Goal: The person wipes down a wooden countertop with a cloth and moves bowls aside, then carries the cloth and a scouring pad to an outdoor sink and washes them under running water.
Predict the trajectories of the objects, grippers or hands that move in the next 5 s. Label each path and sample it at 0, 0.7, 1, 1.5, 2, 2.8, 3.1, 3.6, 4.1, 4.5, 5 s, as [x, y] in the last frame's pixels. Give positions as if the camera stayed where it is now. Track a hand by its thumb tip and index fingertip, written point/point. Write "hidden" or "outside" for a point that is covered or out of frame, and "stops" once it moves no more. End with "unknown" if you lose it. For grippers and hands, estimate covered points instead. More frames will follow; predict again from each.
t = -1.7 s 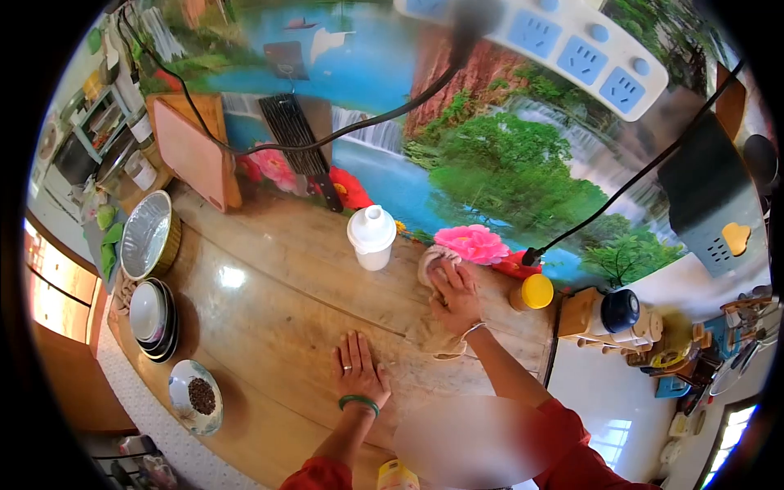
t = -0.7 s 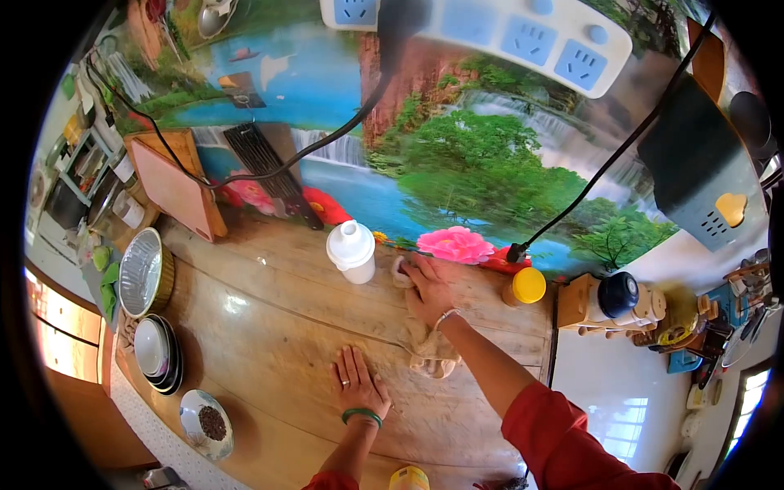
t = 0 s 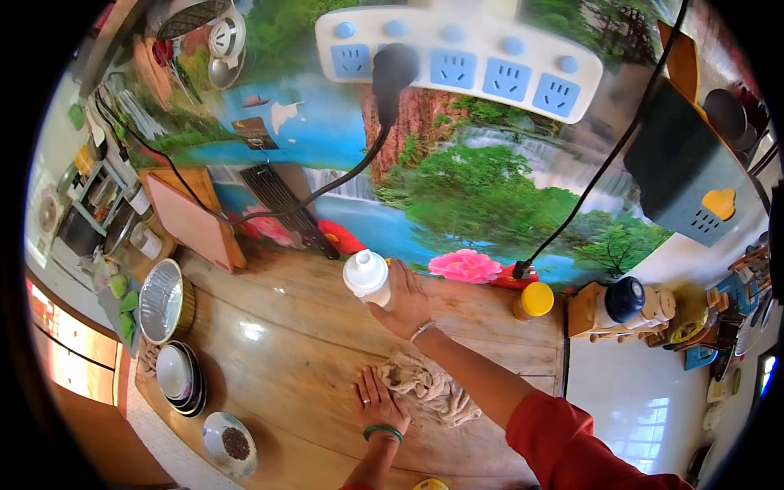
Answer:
beige cleaning cloth: [426, 386] [426, 386] [426, 386] [421, 381] [364, 274] [456, 411] [535, 398] [533, 402] [351, 460] [498, 364] [333, 467]
white plastic bottle: [369, 279] [480, 292] [493, 288] stops
spray bottle with green trigger: [430, 486] [430, 486] [430, 486] [430, 486] [430, 486] [430, 486] [430, 486] outside outside outside outside
right hand: [375, 302]/[398, 262] [462, 309]/[495, 281] [475, 306]/[506, 279] [427, 374]/[409, 359] [360, 290]/[348, 278] [469, 416]/[459, 399] [544, 418]/[547, 390] [527, 431]/[532, 407] [370, 473]/[358, 454] [493, 387]/[493, 365] [350, 478]/[328, 464]

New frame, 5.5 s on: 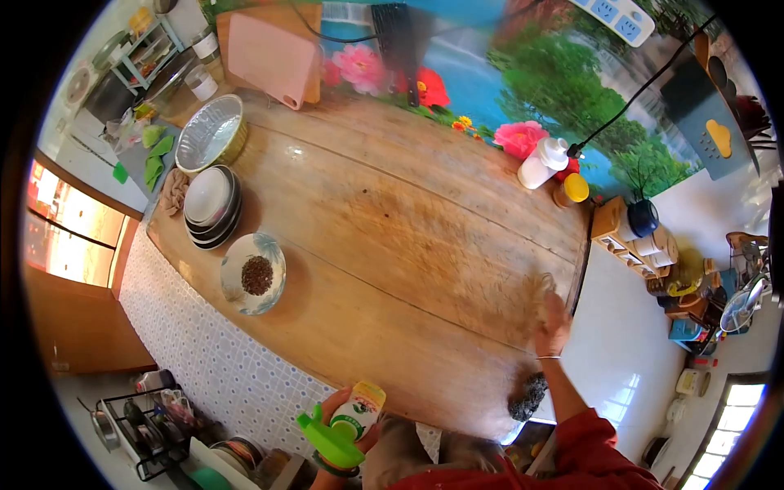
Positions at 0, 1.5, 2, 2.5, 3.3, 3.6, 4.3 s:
beige cleaning cloth: [534, 304] [579, 258] [549, 318] [450, 320] [407, 327] [479, 376] [539, 317]
spray bottle with green trigger: [347, 424] hidden hidden [377, 423] [357, 426] [390, 384] [478, 211]
right hand: [543, 320]/[547, 294] [577, 283]/[583, 260] [527, 346]/[537, 324] [469, 321]/[469, 298] [422, 351]/[422, 322] [486, 388]/[492, 363] [557, 317]/[553, 305]

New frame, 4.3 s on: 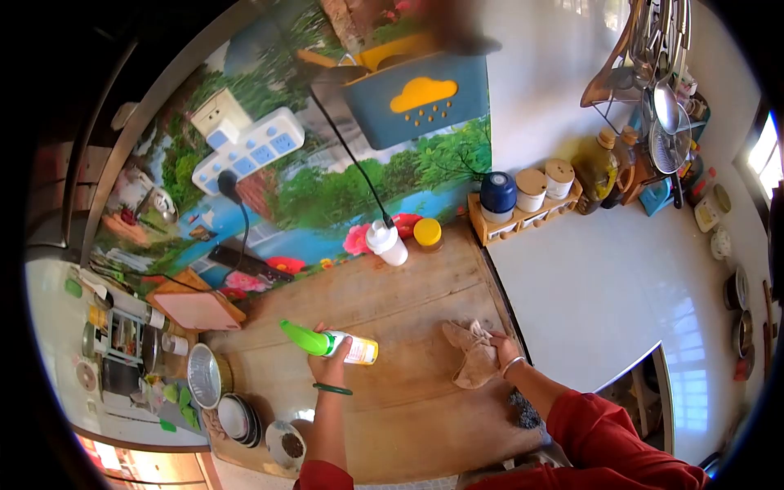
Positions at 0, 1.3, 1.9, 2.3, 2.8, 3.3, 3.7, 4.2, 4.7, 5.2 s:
beige cleaning cloth: [472, 353] [465, 348] [482, 339] [405, 364] [373, 431] [429, 472] outside outside [345, 455] [341, 432]
spray bottle with green trigger: [337, 347] [356, 295] stops
steel wool scouring pad: [526, 409] [526, 409] [491, 421] outside [424, 478] [448, 480] outside outside outside outside
left hand: [348, 340]/[328, 327] [454, 381]/[445, 367] [494, 425]/[492, 419] outside [416, 482]/[410, 475] [432, 483]/[427, 475] outside outside outside outside
right hand: [486, 341]/[480, 332] [494, 343]/[493, 341] [489, 328]/[476, 331] [393, 383]/[383, 364] [371, 452]/[351, 455] [436, 487]/outside outside outside [319, 473]/[318, 458] [263, 434]/[263, 425]

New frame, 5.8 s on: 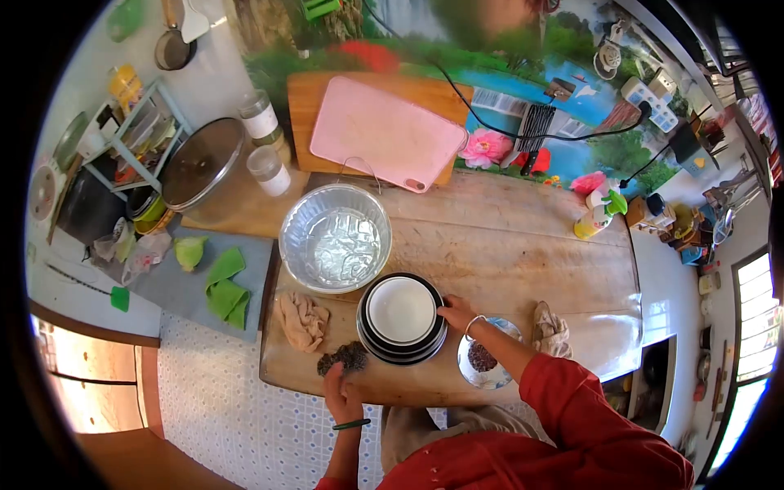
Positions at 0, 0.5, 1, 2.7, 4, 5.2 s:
stack of black and white bowls: [402, 317] [403, 317] [432, 313] [624, 432] [665, 467] outside
left hand: [351, 383]/[340, 366] [370, 350]/[367, 330] [386, 348]/[375, 319] [616, 420]/[617, 414] [677, 448]/[676, 449] outside
right hand: [438, 308]/[438, 301] [437, 305]/[433, 293] [481, 311]/[474, 290] [622, 449]/[626, 440] [651, 485]/[650, 485] outside

